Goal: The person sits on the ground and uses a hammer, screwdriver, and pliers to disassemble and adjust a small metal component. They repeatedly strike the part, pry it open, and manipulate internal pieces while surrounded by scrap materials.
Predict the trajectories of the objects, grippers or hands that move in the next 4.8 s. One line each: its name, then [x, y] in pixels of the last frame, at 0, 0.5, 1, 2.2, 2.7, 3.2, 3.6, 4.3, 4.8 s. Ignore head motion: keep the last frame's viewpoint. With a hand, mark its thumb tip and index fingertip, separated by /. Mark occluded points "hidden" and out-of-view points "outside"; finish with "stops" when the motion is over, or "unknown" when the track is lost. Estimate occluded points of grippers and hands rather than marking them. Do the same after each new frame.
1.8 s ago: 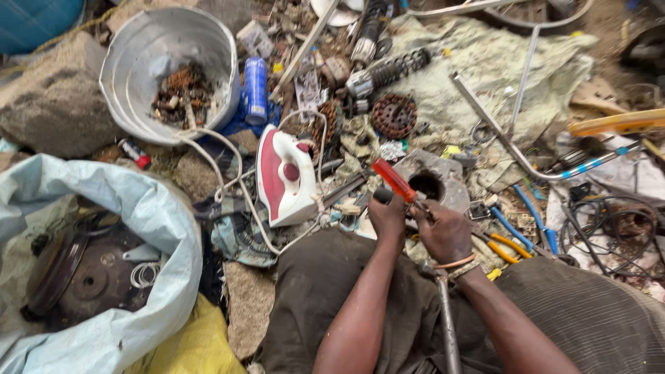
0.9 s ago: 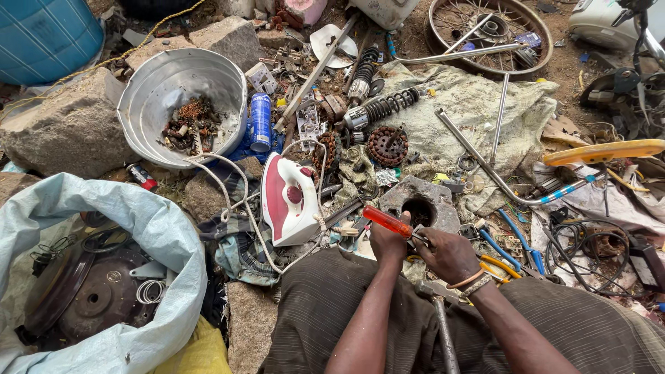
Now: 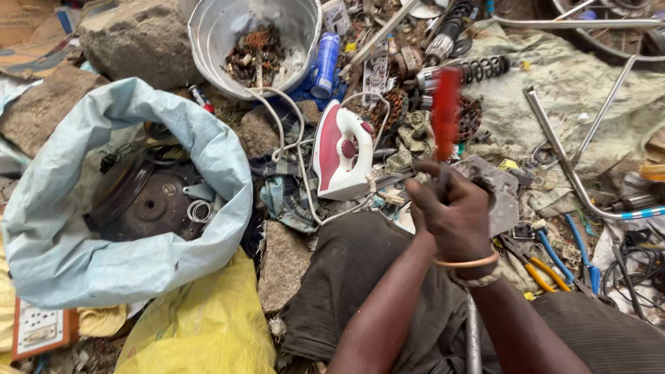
red-handled screwdriver: [445, 140] [497, 211] [490, 222] [542, 284] [531, 287] [522, 318] [501, 321] [527, 315] [507, 299]
small metal component with dark cylinder: [447, 199] [447, 199] [470, 232] [417, 218] [407, 210] [425, 208] [427, 207] [427, 204] [410, 202]
left hand: [434, 187]/[434, 189] [452, 181]/[450, 185] [457, 202]/[463, 212] [421, 200]/[417, 198] [406, 178]/[408, 184] [422, 178]/[423, 183] [420, 179]/[419, 185] [427, 184]/[429, 190] [410, 183]/[409, 186]
right hand: [422, 188]/[427, 171] [480, 223]/[480, 225] [472, 256]/[496, 230] [544, 260]/[529, 239] [525, 285]/[516, 253] [526, 341]/[528, 311] [500, 340]/[503, 314] [544, 339]/[537, 315] [514, 319]/[506, 296]

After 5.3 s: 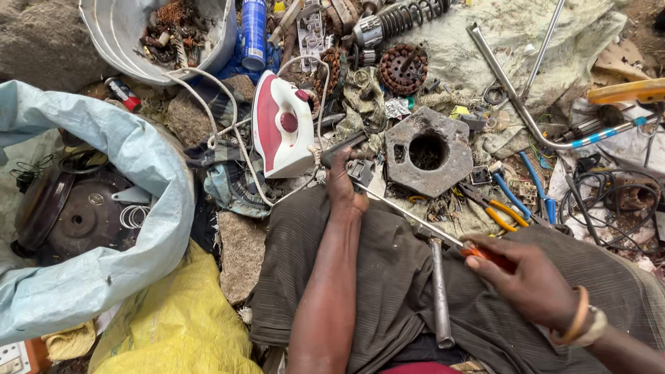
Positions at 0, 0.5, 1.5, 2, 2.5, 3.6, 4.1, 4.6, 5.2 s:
red-handled screwdriver: [460, 246] [459, 228] [476, 247] [471, 253] [470, 251] [476, 233] [486, 226] [500, 144] [495, 119]
small metal component with dark cylinder: [351, 167] [360, 163] [358, 165] [365, 171] [356, 178] [361, 170] [365, 175] [373, 148] [385, 158]
left hand: [347, 145]/[348, 150] [353, 146]/[351, 152] [349, 144]/[350, 152] [353, 147]/[353, 155] [345, 154]/[349, 163] [334, 149]/[350, 157] [341, 152]/[360, 151] [347, 144]/[356, 146] [360, 148]/[374, 147]
right hand: [476, 255]/[466, 234] [479, 260]/[479, 234] [494, 245]/[478, 236] [483, 253]/[477, 252] [488, 258]/[478, 246] [491, 242]/[481, 230] [501, 225]/[490, 206] [631, 94]/[604, 78] [426, 135]/[441, 115]

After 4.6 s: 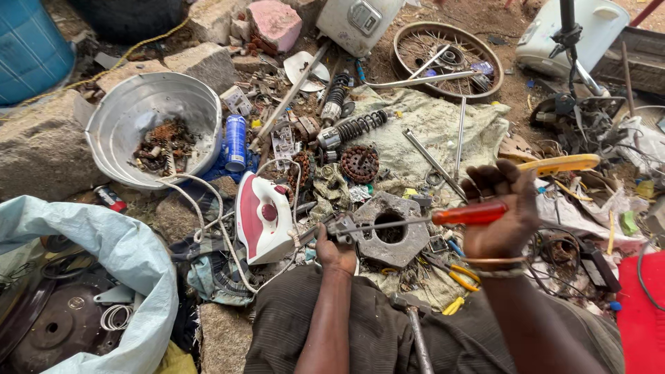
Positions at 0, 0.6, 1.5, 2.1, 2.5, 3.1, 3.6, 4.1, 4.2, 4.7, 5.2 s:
red-handled screwdriver: [436, 217] [427, 197] [410, 187] [400, 180] [404, 182] [410, 236] [413, 235] [425, 240] [420, 216] [418, 227] [468, 259]
small metal component with dark cylinder: [341, 229] [352, 236] [342, 233] [343, 231] [346, 233] [344, 225] [347, 226] [341, 237] [343, 234] [340, 231] [372, 240]
silver metal flange housing: hidden hidden hidden hidden hidden hidden hidden hidden hidden [348, 234] [387, 249]
left hand: [318, 227]/[326, 228] [330, 230]/[342, 228] [323, 228]/[336, 224] [321, 224]/[332, 224] [323, 224]/[331, 223] [354, 215]/[352, 219] [351, 216]/[353, 219] [329, 223]/[329, 221] [328, 223]/[331, 221] [317, 219]/[329, 219] [368, 228]/[374, 223]
right hand: [505, 180]/[489, 170] [383, 215]/[392, 198] [375, 209]/[384, 189] [369, 204]/[376, 186] [383, 204]/[384, 189] [386, 241]/[379, 233] [391, 243]/[384, 238] [406, 241]/[395, 244] [395, 219]/[383, 217] [425, 225]/[420, 220] [381, 264]/[391, 238]

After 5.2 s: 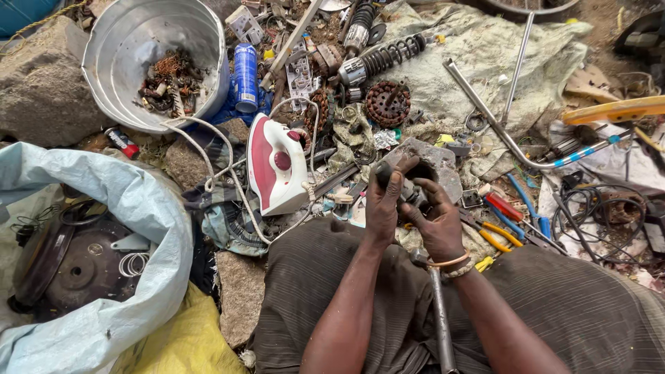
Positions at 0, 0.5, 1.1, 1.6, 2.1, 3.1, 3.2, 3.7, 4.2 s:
small metal component with dark cylinder: [396, 183] [374, 182] [393, 192] [381, 185] [399, 195] [400, 203] [399, 203] [382, 195] [363, 183]
silver metal flange housing: [414, 194] [432, 210] [430, 206] [429, 237] [430, 242] [430, 255] [428, 257] [435, 242] [451, 246]
small round metal insert: hidden hidden hidden hidden hidden [418, 211] [420, 210] [426, 206] [443, 215]
left hand: [392, 171]/[400, 164] [394, 182]/[389, 185] [413, 194]/[410, 194] [367, 168]/[384, 167] [397, 176]/[400, 177] [423, 223]/[417, 201] [424, 223]/[417, 200] [374, 175]/[388, 175] [347, 171]/[356, 170]
right hand: [405, 211]/[418, 180] [435, 233]/[442, 188] [450, 216]/[440, 195] [450, 211]/[430, 218] [412, 218]/[409, 222] [428, 225]/[426, 212] [427, 224]/[428, 207] [446, 204]/[431, 206] [452, 210]/[444, 212]

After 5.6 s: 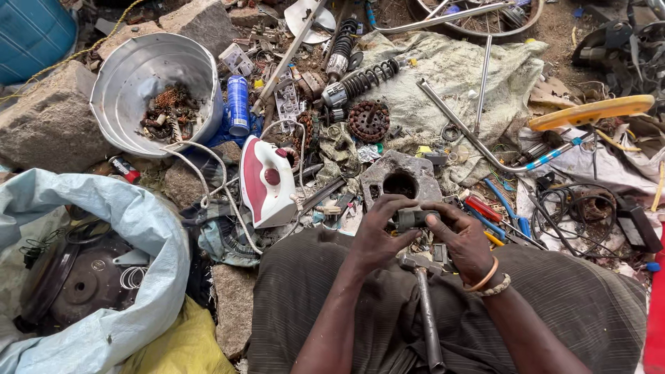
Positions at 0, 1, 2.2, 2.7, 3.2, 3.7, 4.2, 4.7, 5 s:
steel hammer: [426, 303] [415, 278] [473, 237] [488, 220] [504, 219] [519, 214] [534, 213] [431, 284] [415, 276]
small metal component with dark cylinder: [410, 219] [383, 198] [419, 203] [421, 205] [420, 203] [421, 203] [419, 203] [426, 203] [441, 215]
left hand: [420, 239]/[414, 206] [386, 210]/[373, 199] [415, 220]/[408, 194] [416, 221]/[409, 196] [415, 220]/[408, 195] [416, 219]/[409, 194] [416, 220]/[408, 194] [426, 215]/[419, 193] [433, 214]/[439, 198]
right hand: [430, 220]/[424, 208] [411, 302]/[419, 275] [451, 252]/[472, 227] [462, 230]/[479, 212] [469, 228]/[476, 223] [482, 226]/[483, 220] [489, 224]/[484, 223] [427, 267]/[419, 277] [439, 231]/[461, 209]

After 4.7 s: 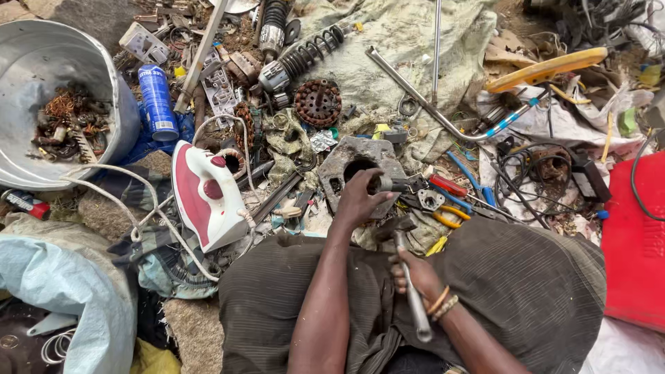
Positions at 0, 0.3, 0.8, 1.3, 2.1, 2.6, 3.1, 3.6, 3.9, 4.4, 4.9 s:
steel hammer: [405, 265] [391, 271] [391, 271] [391, 271] [394, 252] [401, 256] [414, 244] [409, 210] [439, 202] [418, 209] [408, 263]
small metal component with dark cylinder: [392, 185] [410, 201] [380, 196] [390, 205] [377, 191] [383, 183] [384, 181] [380, 181] [383, 180] stops
black cylindrical cap: hidden [419, 206] [426, 221] hidden hidden hidden hidden hidden hidden hidden hidden
left hand: [393, 198]/[383, 174] [402, 204]/[406, 183] [371, 165]/[370, 184] [380, 173]/[381, 189] [373, 172]/[368, 180] [379, 195]/[377, 173] [379, 193]/[372, 169] [375, 191]/[375, 171] [379, 194]/[366, 159] [380, 198]/[361, 161] [387, 196]/[378, 175]
right hand: [400, 250]/[393, 259] [410, 220]/[430, 191] [419, 225]/[415, 221] [398, 231]/[417, 192] [385, 273]/[397, 249] [399, 259]/[396, 257] [408, 254]/[413, 240] [404, 224]/[420, 202] [417, 222]/[436, 198] [411, 225]/[428, 203] [403, 259]/[403, 250]

